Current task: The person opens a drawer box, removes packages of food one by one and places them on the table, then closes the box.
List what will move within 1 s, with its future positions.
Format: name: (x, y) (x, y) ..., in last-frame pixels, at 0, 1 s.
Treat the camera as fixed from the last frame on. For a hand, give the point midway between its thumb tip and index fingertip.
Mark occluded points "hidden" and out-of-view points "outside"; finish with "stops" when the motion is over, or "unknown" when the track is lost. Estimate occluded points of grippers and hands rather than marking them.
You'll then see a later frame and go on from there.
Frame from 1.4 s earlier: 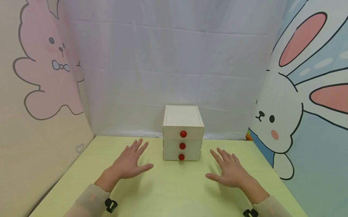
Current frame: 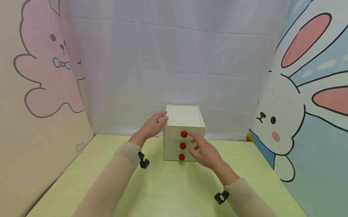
right hand: (187, 141) (180, 136)

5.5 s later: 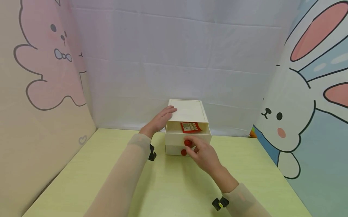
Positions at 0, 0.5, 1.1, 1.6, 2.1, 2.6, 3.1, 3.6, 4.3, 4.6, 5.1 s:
white top drawer with red knob: (188, 139) (188, 142) (189, 144) (189, 145) (189, 147) (190, 149) (190, 150) (190, 153) stops
right hand: (184, 145) (185, 148) (185, 150) (185, 153) (185, 155) (186, 157) (186, 159) (187, 162) (187, 164) (189, 157) (191, 133)

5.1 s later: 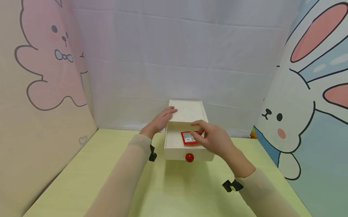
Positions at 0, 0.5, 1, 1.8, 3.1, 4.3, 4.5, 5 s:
red food packet: (191, 138) (191, 138) (190, 137) (190, 137) (195, 130) (221, 118) (222, 121) (220, 133)
right hand: (190, 131) (189, 139) (190, 142) (195, 144) (203, 128) (228, 119) (230, 121) (225, 134)

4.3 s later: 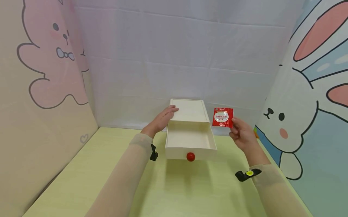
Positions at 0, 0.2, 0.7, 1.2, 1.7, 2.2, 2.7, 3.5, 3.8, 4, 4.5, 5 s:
red food packet: (223, 118) (224, 120) (221, 132) (221, 141) stops
right hand: (230, 118) (231, 121) (227, 133) (222, 143) (220, 145) (223, 146) (223, 141) (221, 130) (221, 127) (221, 126) (217, 127) (209, 136)

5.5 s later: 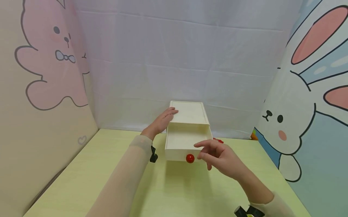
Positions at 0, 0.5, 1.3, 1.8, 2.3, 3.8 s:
white top drawer with red knob: (190, 153) (190, 153) (190, 152) (189, 151) (189, 149) (188, 141)
right hand: (196, 152) (188, 162) (186, 161) (186, 159) (185, 155) (184, 146)

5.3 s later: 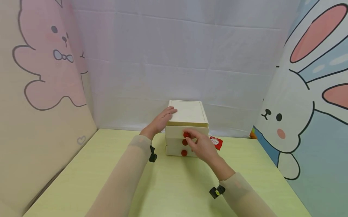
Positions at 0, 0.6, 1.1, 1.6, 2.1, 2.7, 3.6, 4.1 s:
right hand: (183, 136) (183, 133) (184, 131) (184, 130) (183, 130) (182, 139) (182, 144) (181, 143)

